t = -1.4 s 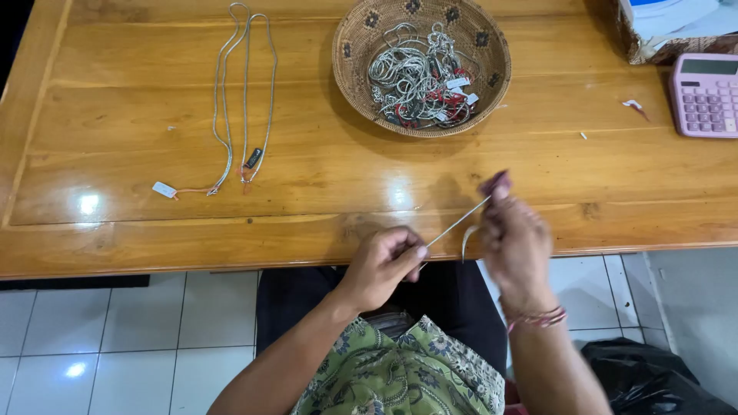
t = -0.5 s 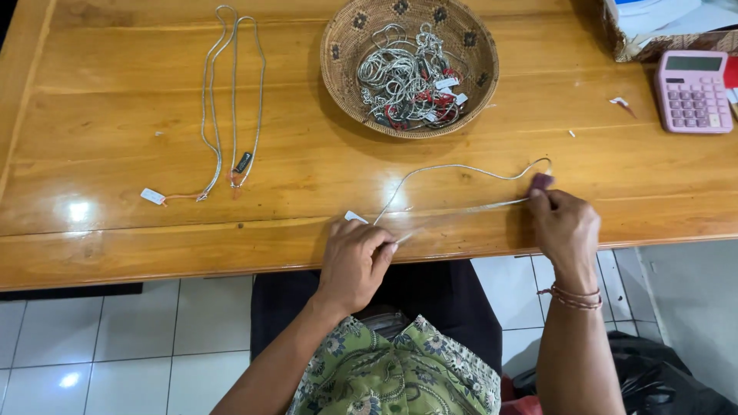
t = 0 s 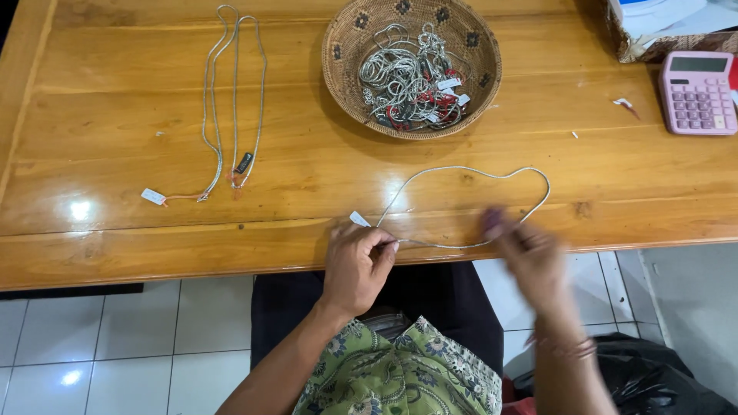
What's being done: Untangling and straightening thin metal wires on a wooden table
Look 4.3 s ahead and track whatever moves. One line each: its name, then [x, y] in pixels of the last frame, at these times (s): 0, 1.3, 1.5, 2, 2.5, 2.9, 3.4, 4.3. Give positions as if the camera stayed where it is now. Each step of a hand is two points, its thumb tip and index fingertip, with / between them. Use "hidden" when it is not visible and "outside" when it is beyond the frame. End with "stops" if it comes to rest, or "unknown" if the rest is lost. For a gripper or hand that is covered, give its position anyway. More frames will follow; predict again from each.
small maroon polishing cloth: [494, 220] [420, 262] [449, 251] [441, 256] [437, 258] [455, 240] [467, 233] [446, 253]
left hand: [397, 245]/[394, 247] [411, 274]/[407, 279] [409, 281]/[406, 280] [403, 279]/[401, 281] [404, 271]/[397, 275] [393, 266]/[397, 246] [437, 247]/[430, 249] [422, 263]/[405, 273]
right hand: [491, 228]/[490, 232] [420, 267]/[419, 277] [449, 254]/[442, 256] [442, 259]/[433, 259] [436, 257]/[427, 264] [458, 239]/[444, 246] [472, 232]/[455, 234] [448, 255]/[447, 271]

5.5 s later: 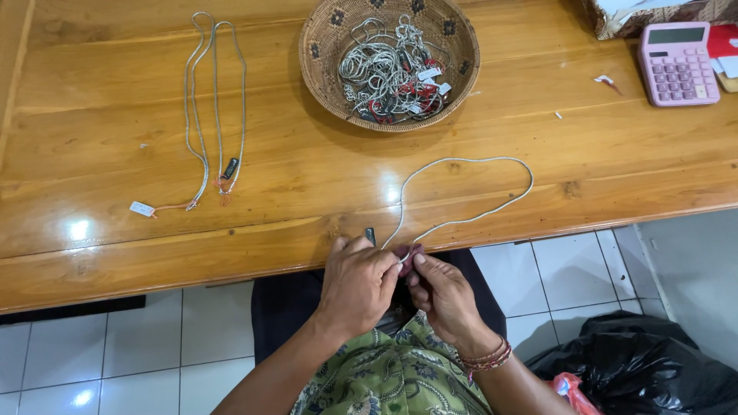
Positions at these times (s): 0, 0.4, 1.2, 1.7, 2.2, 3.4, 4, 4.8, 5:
silver chain necklace with tag: [459, 202] [459, 202] [455, 206] [453, 208] [454, 207] [416, 201] [419, 207] stops
small maroon polishing cloth: [408, 256] [407, 260] [437, 244] [422, 255] [406, 267] [459, 222] [426, 242] [415, 252] [414, 251]
left hand: [400, 264]/[391, 277] [395, 264]/[383, 281] [398, 276]/[380, 290] [398, 280]/[383, 294] [397, 277]/[382, 291] [415, 250]/[414, 235] [410, 254]/[402, 270] [404, 265]/[398, 271] [399, 263]/[396, 265]
right hand: [418, 256]/[414, 275] [420, 257]/[407, 274] [438, 248]/[433, 244] [426, 257]/[415, 253] [411, 268]/[401, 266] [463, 224]/[467, 238] [426, 245]/[428, 251] [417, 254]/[417, 267] [413, 254]/[417, 267]

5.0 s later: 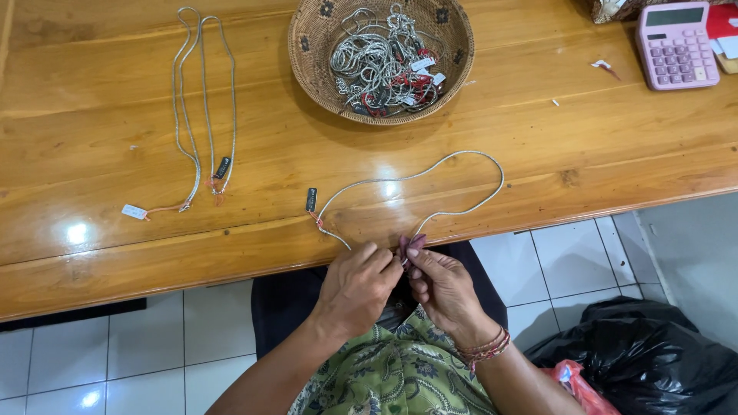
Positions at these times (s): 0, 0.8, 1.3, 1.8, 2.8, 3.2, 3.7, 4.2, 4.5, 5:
silver chain necklace with tag: [413, 204] [408, 208] [407, 208] [406, 208] [404, 214] [404, 212] [400, 207] [377, 220] [377, 233] [473, 177]
small maroon polishing cloth: [411, 247] [419, 246] [407, 254] [402, 257] [440, 243] [405, 261] [462, 225] [419, 253] [456, 236] [579, 139]
left hand: [395, 260]/[393, 262] [385, 270]/[377, 274] [391, 266]/[386, 270] [392, 273]/[386, 279] [387, 276]/[375, 290] [387, 272]/[379, 285] [328, 250]/[324, 254] [405, 270]/[392, 284] [377, 291]/[371, 304] [376, 192]/[380, 182]
right hand: [410, 249]/[414, 263] [424, 249]/[410, 253] [409, 263]/[406, 271] [405, 260]/[404, 273] [442, 244]/[432, 242] [410, 265]/[397, 266] [466, 224]/[457, 228] [420, 257]/[411, 259] [459, 238]/[450, 234] [588, 141]/[572, 138]

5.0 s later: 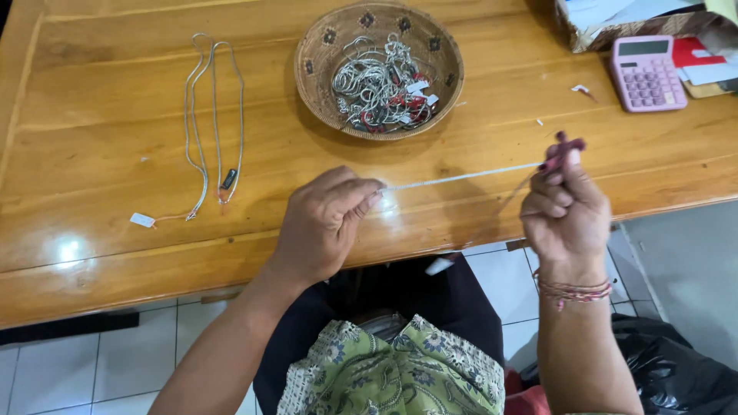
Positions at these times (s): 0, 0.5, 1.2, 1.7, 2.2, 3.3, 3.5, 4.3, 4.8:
silver chain necklace with tag: [467, 184] [399, 219] [384, 229] [380, 237] [373, 246] [397, 295] [401, 306] [361, 256] [336, 272]
small maroon polishing cloth: [562, 152] [487, 223] [428, 260] [449, 251] [444, 250] [465, 271] [410, 321] [372, 279] [329, 275]
left hand: [380, 195]/[383, 187] [313, 230]/[321, 224] [418, 274]/[413, 282] [394, 296]/[386, 310] [368, 323]/[355, 336] [390, 311]/[391, 321] [396, 318]/[398, 322] [362, 222]/[360, 196] [355, 246]/[338, 249]
right hand: [570, 154]/[556, 151] [491, 223]/[483, 226] [428, 262]/[421, 267] [451, 255]/[441, 253] [445, 256]/[439, 256] [468, 271]/[456, 275] [413, 329]/[405, 338] [379, 286]/[372, 295] [346, 283]/[332, 300]

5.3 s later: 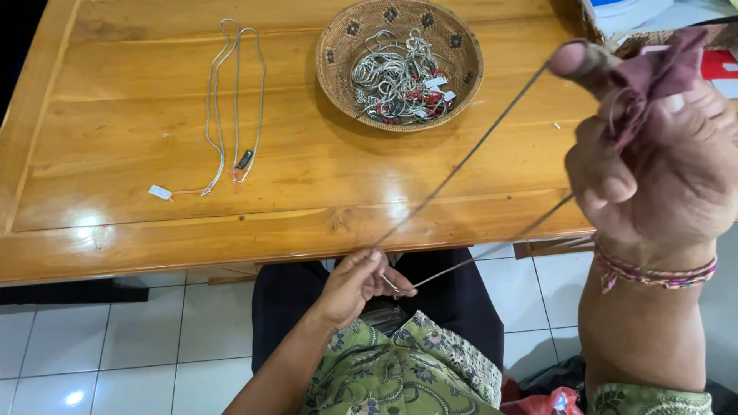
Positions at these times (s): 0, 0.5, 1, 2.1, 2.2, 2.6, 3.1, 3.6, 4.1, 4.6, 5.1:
silver chain necklace with tag: [473, 202] [436, 188] [428, 192] [441, 194] [440, 193] [440, 192] [443, 196] [434, 194] stops
small maroon polishing cloth: [655, 78] [542, 159] [511, 175] [548, 162] [538, 167] [497, 179] [555, 170] [500, 181] [420, 214] [385, 214] [353, 214]
left hand: [379, 255]/[386, 278] [342, 206]/[339, 181] [329, 206]/[334, 184] [348, 222]/[342, 215] [346, 224]/[341, 214] [345, 225]/[341, 218] [345, 223]/[343, 217] [346, 226]/[339, 216] [343, 224]/[335, 223] [345, 229]/[335, 222] [339, 227]/[336, 222]
right hand: [660, 110]/[616, 99] [548, 155]/[534, 156] [510, 177]/[512, 174] [552, 164]/[545, 159] [542, 170]/[537, 158] [505, 178]/[491, 170] [550, 168]/[549, 167] [500, 188]/[502, 167] [415, 222]/[421, 211] [380, 221]/[378, 210] [353, 217]/[351, 211]

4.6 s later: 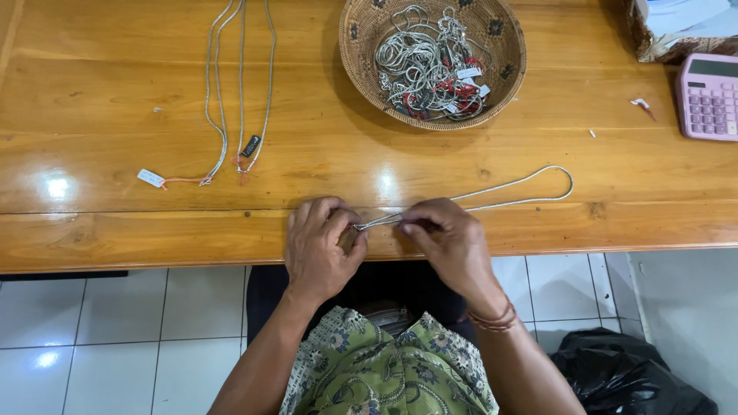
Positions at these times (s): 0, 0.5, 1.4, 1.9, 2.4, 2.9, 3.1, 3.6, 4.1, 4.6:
small maroon polishing cloth: [411, 221] [375, 218] [377, 218] [388, 217] [373, 223] [401, 209] stops
left hand: [365, 235]/[356, 227] [360, 234]/[357, 227] [361, 233]/[354, 233] [356, 231]/[352, 237] [358, 229]/[352, 243] [384, 255]/[377, 229] [384, 262]/[373, 226] [381, 264]/[368, 233] [373, 244]/[367, 232] [359, 235]/[351, 228]
right hand: [404, 229]/[404, 217] [374, 222]/[372, 215] [372, 222]/[372, 214] [385, 219]/[384, 214] [365, 225]/[365, 218] [397, 210]/[399, 206] stops

